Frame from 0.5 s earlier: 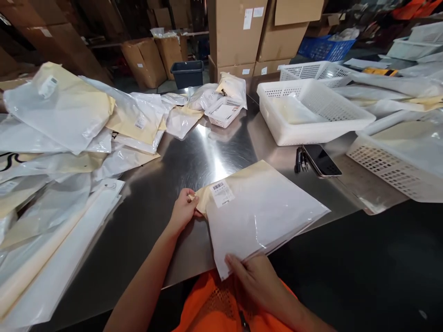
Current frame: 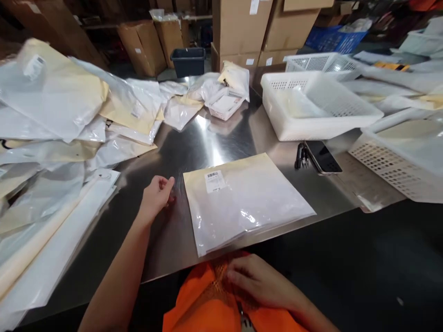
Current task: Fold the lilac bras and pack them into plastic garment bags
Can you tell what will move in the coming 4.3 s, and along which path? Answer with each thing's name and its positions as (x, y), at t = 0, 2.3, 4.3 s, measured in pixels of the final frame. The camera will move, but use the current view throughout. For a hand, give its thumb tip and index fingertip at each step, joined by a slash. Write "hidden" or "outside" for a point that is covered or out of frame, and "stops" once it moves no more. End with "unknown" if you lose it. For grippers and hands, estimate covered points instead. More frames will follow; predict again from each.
white and yellow plastic garment bag: (52, 90) (52, 90) (200, 192)
left hand: (178, 181)/(172, 187) (179, 193)/(178, 192) (249, 192)/(260, 190)
right hand: (225, 272)/(233, 288) (249, 183)/(247, 179) unknown

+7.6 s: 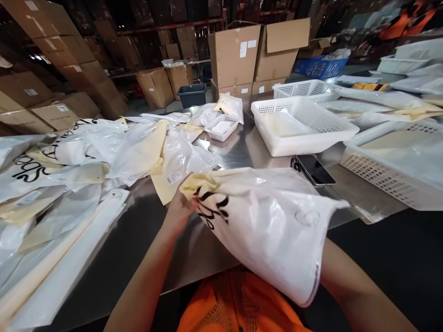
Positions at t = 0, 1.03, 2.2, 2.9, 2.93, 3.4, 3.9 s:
white and yellow plastic garment bag: (267, 221) (226, 258) stops
lilac bra: hidden (243, 212) (245, 207) (227, 215) (223, 216) (220, 220) (231, 215)
left hand: (195, 194)/(195, 178) (225, 167)/(227, 168) (159, 189)/(149, 189) (158, 203)/(155, 204) (153, 203)/(148, 204) unknown

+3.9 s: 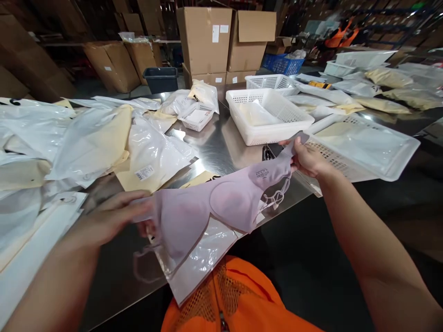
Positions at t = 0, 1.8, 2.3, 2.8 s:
white and yellow plastic garment bag: (204, 247) (204, 247) (192, 222) (194, 203)
lilac bra: (211, 205) (216, 198) (240, 220) (272, 247)
right hand: (293, 138)/(279, 145) (227, 190)/(220, 199) unknown

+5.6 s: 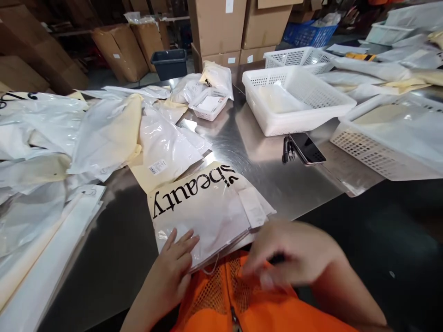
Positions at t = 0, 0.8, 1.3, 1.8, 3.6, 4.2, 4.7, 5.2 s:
white and yellow plastic garment bag: (208, 212) (203, 208) (203, 207) (212, 215) (209, 210) (210, 207) (222, 188) (214, 192)
left hand: (184, 265)/(194, 268) (183, 251)/(200, 236) (182, 252)/(199, 236) (181, 255)/(204, 244) (181, 253)/(204, 241) (185, 252)/(207, 239) (207, 221)/(216, 200) (206, 244)/(207, 223)
right hand: (236, 251)/(233, 244) (225, 172)/(225, 172) (235, 172)/(233, 174) (223, 168)/(220, 171) (236, 146)/(237, 154) (239, 165)/(243, 168) (215, 241)/(207, 234) unknown

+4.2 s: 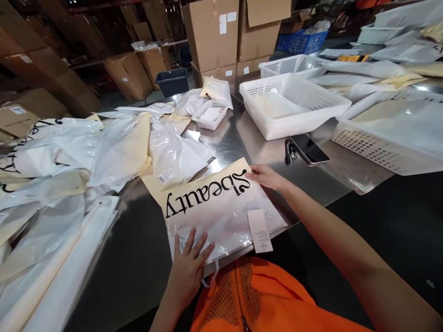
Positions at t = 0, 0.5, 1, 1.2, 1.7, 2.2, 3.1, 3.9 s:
white and yellow plastic garment bag: (218, 212) (228, 192) (220, 196) (221, 200) (218, 194) (217, 183) (221, 203) (213, 213)
left hand: (196, 257)/(217, 243) (215, 224)/(222, 203) (216, 247)/(215, 226) (210, 248)/(204, 232) (222, 222)/(225, 218) (216, 210)/(222, 206) (205, 256)/(201, 271) (261, 271)/(262, 288)
right hand: (242, 170)/(247, 172) (224, 244)/(216, 238) unknown

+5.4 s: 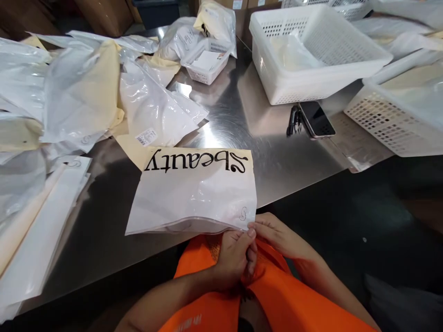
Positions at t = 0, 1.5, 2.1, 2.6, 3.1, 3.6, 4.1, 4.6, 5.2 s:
white and yellow plastic garment bag: (195, 189) (241, 184) (252, 150) (241, 150) (233, 164) (201, 176) (231, 162) (189, 151) (201, 169)
left hand: (254, 226)/(252, 252) (136, 208)/(106, 202) (151, 194)/(173, 192) (161, 191)/(168, 167) (159, 194)/(173, 174) (131, 185)/(151, 189) (175, 207)/(175, 198) unknown

